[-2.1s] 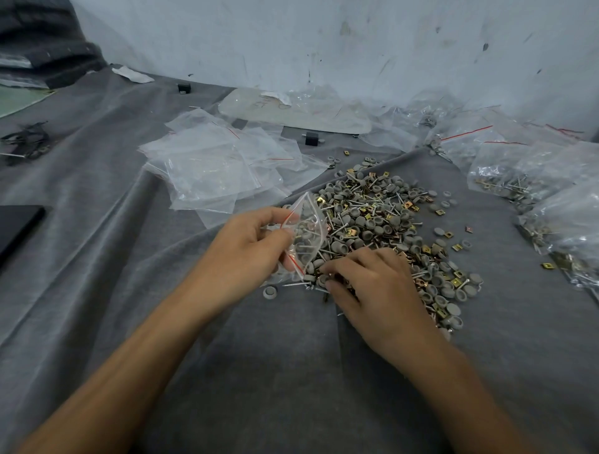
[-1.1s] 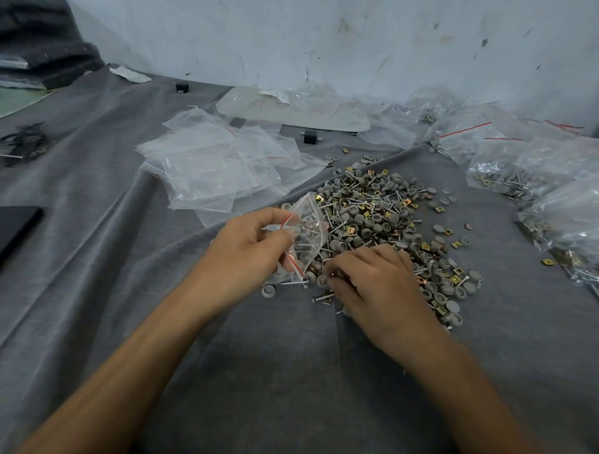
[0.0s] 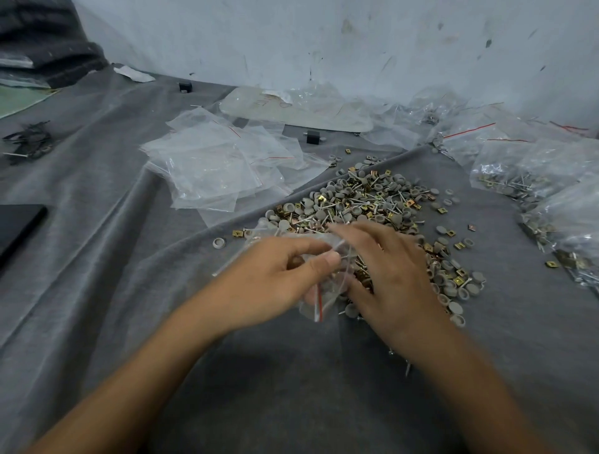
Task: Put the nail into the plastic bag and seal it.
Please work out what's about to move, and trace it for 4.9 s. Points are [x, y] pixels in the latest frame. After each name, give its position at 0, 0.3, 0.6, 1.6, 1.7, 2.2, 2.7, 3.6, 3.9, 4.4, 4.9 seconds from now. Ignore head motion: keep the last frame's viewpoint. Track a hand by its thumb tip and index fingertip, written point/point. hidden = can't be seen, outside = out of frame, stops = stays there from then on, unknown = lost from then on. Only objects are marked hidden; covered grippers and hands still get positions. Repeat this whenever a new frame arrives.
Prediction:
clear zip bag with red strip: [323, 276] [285, 273] [319, 257] [334, 282] [335, 286] [340, 284] [336, 280] [322, 259] [319, 262] [443, 201] outside
left hand: [339, 253]/[344, 264] [260, 220]/[271, 214] [335, 323]/[331, 259] [338, 252]/[335, 257] [340, 259]/[339, 263] [340, 257]/[341, 260] [339, 255]/[335, 251] [303, 225]/[299, 224] [316, 224]/[308, 227] [275, 196]/[281, 206] unknown
right hand: [339, 275]/[334, 227] [349, 264]/[345, 255] [355, 239]/[356, 242] [345, 267]/[348, 254] [343, 273]/[350, 270] [349, 267]/[355, 270] [351, 261]/[351, 265] [375, 243]/[363, 246] [360, 248]/[350, 245] [445, 201]/[426, 215] outside

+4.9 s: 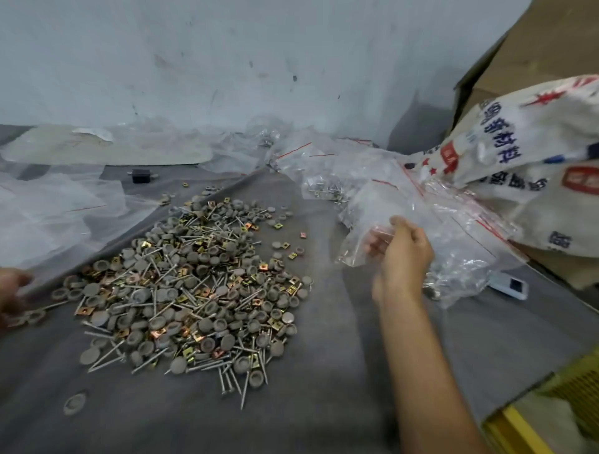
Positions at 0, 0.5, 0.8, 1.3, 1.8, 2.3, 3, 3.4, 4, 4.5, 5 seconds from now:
clear zip bag with red strip: [379, 220] [321, 218] stops
clear zip bag with red strip: hidden hidden hidden outside outside outside [114, 310] [82, 297] [52, 302] outside outside
right hand: [393, 224]/[390, 220] [359, 230]/[366, 218] [233, 260]/[224, 254] [165, 319]/[149, 318] [161, 324]/[148, 320] [155, 330]/[141, 330] [182, 295]/[167, 309] [119, 343]/[127, 343] [120, 340]/[136, 349] [180, 309]/[176, 299] [173, 295]/[165, 283]

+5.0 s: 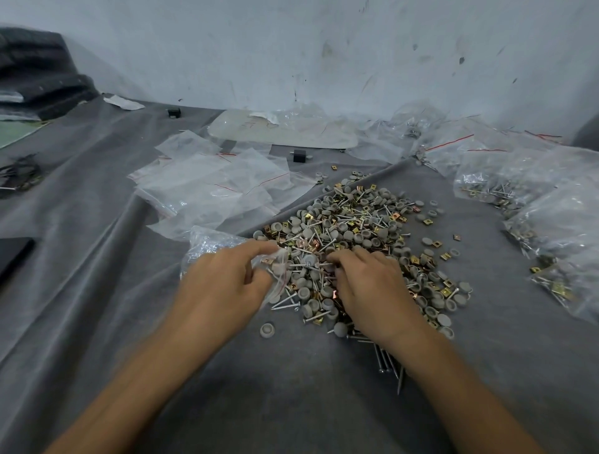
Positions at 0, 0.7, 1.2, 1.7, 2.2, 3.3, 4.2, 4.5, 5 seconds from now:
clear zip bag with red strip: [234, 253] [244, 254] [265, 267] [279, 279] [283, 280] [285, 278] stops
left hand: [263, 265]/[283, 244] [279, 271]/[295, 251] [277, 271]/[301, 257] [274, 270]/[298, 254] [275, 270]/[299, 255] [281, 269]/[299, 251] stops
right hand: [336, 266]/[327, 253] [337, 268]/[336, 275] [307, 294]/[303, 295] [363, 275]/[355, 268] [348, 287]/[344, 282] [344, 295]/[325, 278] [343, 282]/[331, 283] [330, 317]/[329, 314] [327, 295]/[326, 296]

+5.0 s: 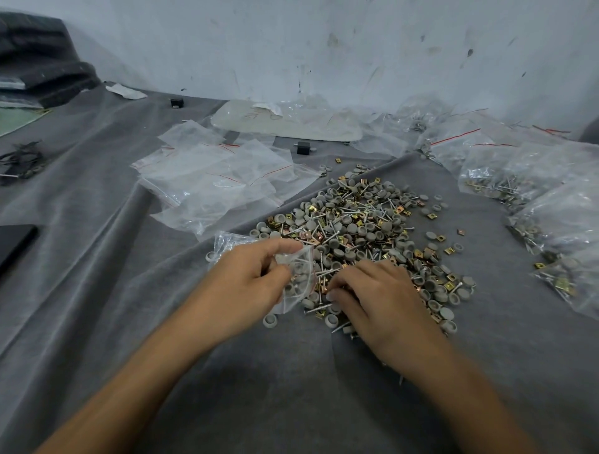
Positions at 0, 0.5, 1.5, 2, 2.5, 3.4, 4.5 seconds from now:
clear zip bag with red strip: [292, 271] [297, 273] [210, 218] [182, 198] [261, 261] [267, 253] [278, 262]
left hand: [283, 262]/[304, 241] [289, 262]/[312, 245] [184, 197]/[201, 177] [153, 183]/[173, 166] [256, 252]/[280, 241] [249, 234]/[273, 229] [263, 250]/[288, 244]
right hand: [331, 286]/[330, 287] [323, 280]/[316, 270] [320, 311]/[330, 310] [323, 297]/[328, 299] [325, 287]/[324, 288] [281, 324]/[276, 308] [336, 278]/[336, 277]

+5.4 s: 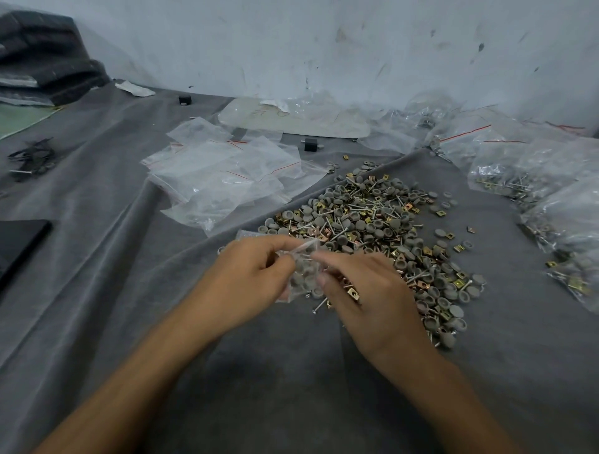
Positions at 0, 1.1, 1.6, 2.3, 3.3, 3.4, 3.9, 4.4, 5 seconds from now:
clear zip bag with red strip: [299, 269] [298, 266] [286, 252] [289, 257] [280, 245] [281, 246] [285, 249] [298, 262] [307, 271]
small bunch of silver nails: hidden hidden hidden [294, 292] [294, 292] [296, 293] [307, 297] [331, 254] [312, 272]
left hand: [291, 255]/[321, 247] [288, 253]/[313, 248] [273, 239]/[298, 237] [278, 244]/[304, 240] [263, 227]/[285, 221] [264, 227]/[285, 221] [270, 231]/[300, 223] [287, 247]/[310, 243] [301, 255]/[325, 252]
right hand: [325, 271]/[318, 252] [338, 260]/[338, 253] [328, 286]/[321, 281] [338, 264]/[330, 267] [305, 299]/[295, 272] [305, 294]/[305, 283] [314, 301]/[322, 294] [341, 259]/[338, 270] [318, 275]/[324, 264]

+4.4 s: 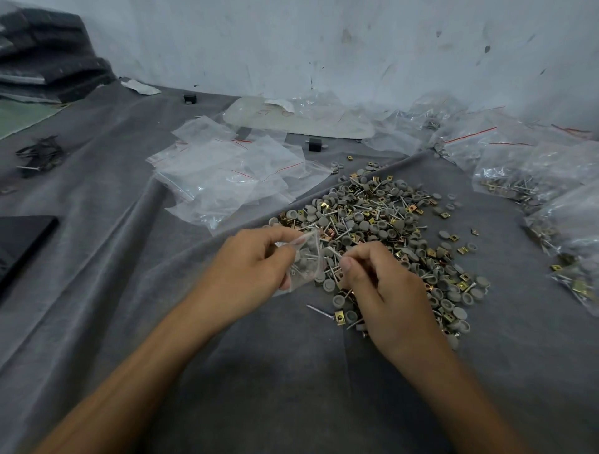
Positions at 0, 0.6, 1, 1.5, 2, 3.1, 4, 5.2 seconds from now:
clear zip bag with red strip: [302, 261] [311, 270] [309, 271] [300, 256] [306, 262] [308, 264] [305, 262] [309, 271]
small bunch of silver nails: [336, 254] [317, 272] hidden hidden hidden hidden hidden hidden
silver nail: [320, 312] [320, 312] [320, 312] [314, 307] [334, 257] hidden hidden hidden
left hand: [292, 247]/[315, 243] [306, 254]/[329, 252] [306, 254]/[328, 252] [296, 239]/[314, 231] [295, 243]/[309, 232] [296, 245]/[310, 234] [293, 243]/[308, 230] [307, 253]/[319, 241]
right hand: [345, 259]/[342, 270] [322, 274]/[329, 264] [324, 271]/[322, 262] [313, 310]/[321, 310] [347, 252]/[336, 261] [350, 264]/[344, 256] [337, 289]/[340, 290] [333, 269]/[319, 260]

